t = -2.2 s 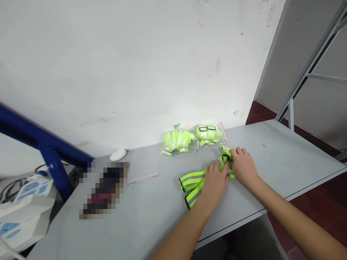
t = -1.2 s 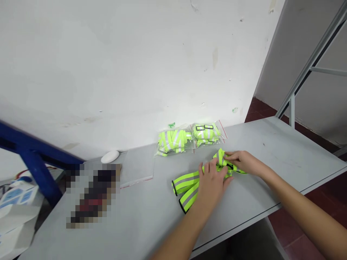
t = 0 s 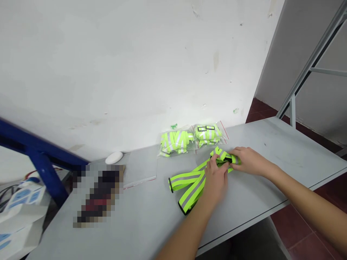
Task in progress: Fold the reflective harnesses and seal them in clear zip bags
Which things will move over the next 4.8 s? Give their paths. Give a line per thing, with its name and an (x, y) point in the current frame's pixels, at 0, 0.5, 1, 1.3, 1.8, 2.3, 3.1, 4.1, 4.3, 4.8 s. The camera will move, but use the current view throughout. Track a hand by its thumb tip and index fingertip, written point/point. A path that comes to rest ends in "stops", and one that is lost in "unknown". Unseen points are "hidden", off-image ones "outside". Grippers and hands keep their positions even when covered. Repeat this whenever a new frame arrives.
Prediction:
neon yellow reflective harness: (204, 176) (209, 171) (211, 170) (213, 171) (213, 168) (213, 164) (215, 162) (232, 193) (234, 193) (231, 190)
left hand: (224, 171)/(230, 165) (230, 172)/(231, 164) (237, 166)/(238, 170) (235, 170)/(240, 168) (250, 178)/(251, 176) (249, 174)/(247, 162) (225, 164)/(222, 159) (237, 187)/(238, 172) (239, 183)/(237, 170) (232, 179)/(234, 176)
right hand: (231, 164)/(228, 158) (231, 149)/(237, 154) (231, 150)/(234, 156) (232, 149)/(233, 154) (233, 152)/(234, 153) (233, 149)/(230, 152) (243, 155)/(238, 145) (228, 159)/(220, 152) (226, 156)/(222, 151) (226, 163)/(226, 157)

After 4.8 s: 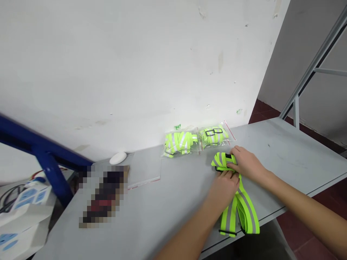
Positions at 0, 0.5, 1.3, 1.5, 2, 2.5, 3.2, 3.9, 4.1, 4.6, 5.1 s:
neon yellow reflective harness: (236, 191) (237, 187) (234, 181) (234, 181) (227, 172) (226, 179) (228, 172) (205, 175) (207, 176) (217, 163) (210, 174)
clear zip bag: (144, 168) (144, 168) (144, 168) (144, 168) (144, 168) (144, 168) (144, 168) (148, 172) (148, 171) (186, 185) (198, 177)
left hand: (236, 180)/(238, 177) (232, 183)/(230, 190) (226, 174)/(225, 160) (228, 172)/(224, 157) (224, 163)/(220, 153) (213, 181)/(225, 168) (223, 175)/(227, 166) (154, 187)/(157, 180) (145, 188)/(149, 187) (189, 197)/(204, 182) (207, 184)/(201, 162)
right hand: (230, 163)/(230, 157) (236, 175)/(234, 173) (234, 175)/(228, 158) (234, 177)/(229, 159) (227, 170)/(227, 160) (229, 189)/(221, 169) (229, 182)/(223, 167) (217, 174)/(204, 171) (218, 175)/(206, 172) (226, 164)/(216, 161) (221, 174)/(210, 172)

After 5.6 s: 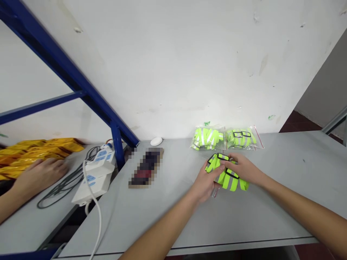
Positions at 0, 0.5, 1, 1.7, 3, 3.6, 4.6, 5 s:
neon yellow reflective harness: (226, 173) (222, 171) (226, 170) (225, 179) (241, 181) (235, 195) (238, 197) (239, 199)
clear zip bag: (214, 177) (212, 177) (212, 174) (209, 176) (212, 164) (204, 170) (204, 163) (210, 153)
left hand: (225, 164)/(221, 160) (222, 165)/(218, 160) (226, 168)/(220, 160) (221, 170)/(222, 165) (221, 184)/(216, 183) (211, 175)/(210, 182) (221, 178)/(229, 174) (222, 180)/(220, 184)
right hand: (222, 160)/(225, 166) (222, 174)/(225, 165) (225, 159)/(232, 158) (236, 189)/(217, 169) (242, 178)/(231, 168) (236, 190)/(223, 186) (234, 185)/(226, 184) (235, 188)/(226, 188)

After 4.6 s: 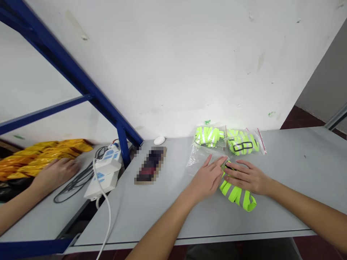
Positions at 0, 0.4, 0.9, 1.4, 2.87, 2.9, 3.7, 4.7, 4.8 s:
neon yellow reflective harness: (237, 191) (238, 193) (242, 176) (241, 184) (225, 180) (225, 181) (221, 171) (219, 172) (222, 174)
clear zip bag: (205, 160) (210, 150) (225, 138) (224, 145) (212, 161) (212, 161) (212, 162) (217, 163) (219, 165)
left hand: (221, 173)/(229, 170) (221, 175)/(220, 179) (212, 165)/(212, 171) (213, 166)/(218, 168) (220, 165)/(226, 167) (220, 165)/(226, 168) (226, 172)/(228, 164) (218, 163)/(230, 169) (221, 166)/(232, 170)
right hand: (234, 180)/(225, 179) (234, 183)/(225, 183) (245, 171)/(233, 166) (242, 179)/(231, 172) (225, 189)/(218, 170) (225, 192)/(218, 170) (228, 185)/(219, 167) (232, 187)/(228, 175) (232, 192)/(229, 176)

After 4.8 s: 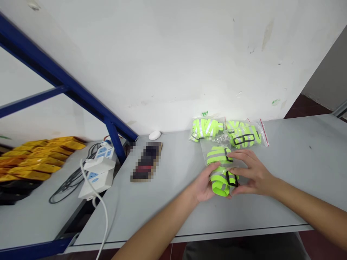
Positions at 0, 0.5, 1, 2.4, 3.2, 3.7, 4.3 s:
neon yellow reflective harness: (221, 171) (221, 170) (217, 158) (223, 176) (232, 178) (223, 165) (223, 166)
clear zip bag: (218, 162) (216, 163) (217, 160) (224, 173) (231, 173) (222, 162) (222, 163)
left hand: (220, 162)/(232, 166) (225, 169)/(232, 165) (233, 176)/(241, 177) (243, 170)/(237, 149) (228, 147)/(230, 149) (208, 150)/(213, 150) (221, 149)/(218, 148)
right hand: (232, 191)/(229, 174) (229, 190)/(223, 161) (233, 169)/(226, 167) (245, 153)/(249, 155) (236, 151)/(231, 157) (236, 153)/(238, 149) (238, 150)/(239, 151)

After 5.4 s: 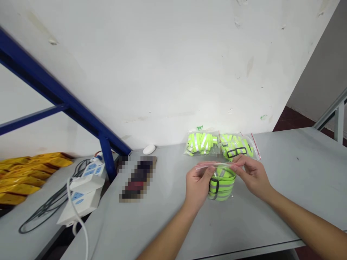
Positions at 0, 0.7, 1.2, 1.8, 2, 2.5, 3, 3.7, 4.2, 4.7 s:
neon yellow reflective harness: (221, 184) (226, 190) (227, 192) (225, 191) (226, 191) (227, 193) (228, 194) (227, 194) (227, 192) (226, 191)
clear zip bag: (221, 181) (225, 186) (226, 189) (225, 187) (225, 187) (226, 190) (227, 191) (226, 190) (226, 189) (226, 187)
left hand: (214, 164)/(217, 166) (218, 166)/(220, 167) (221, 171)/(220, 169) (217, 168)/(219, 170) (216, 167)/(217, 168) (220, 172)/(219, 171) (218, 175)/(218, 172) (225, 174)/(226, 176) (217, 169)/(219, 171) (210, 166)/(212, 165)
right hand: (233, 166)/(234, 172) (229, 168)/(229, 170) (228, 170)/(230, 172) (231, 169)/(233, 171) (231, 168)/(233, 171) (229, 174)/(233, 177) (228, 174)/(231, 175) (228, 174)/(230, 175) (228, 170)/(231, 172) (229, 170)/(232, 172)

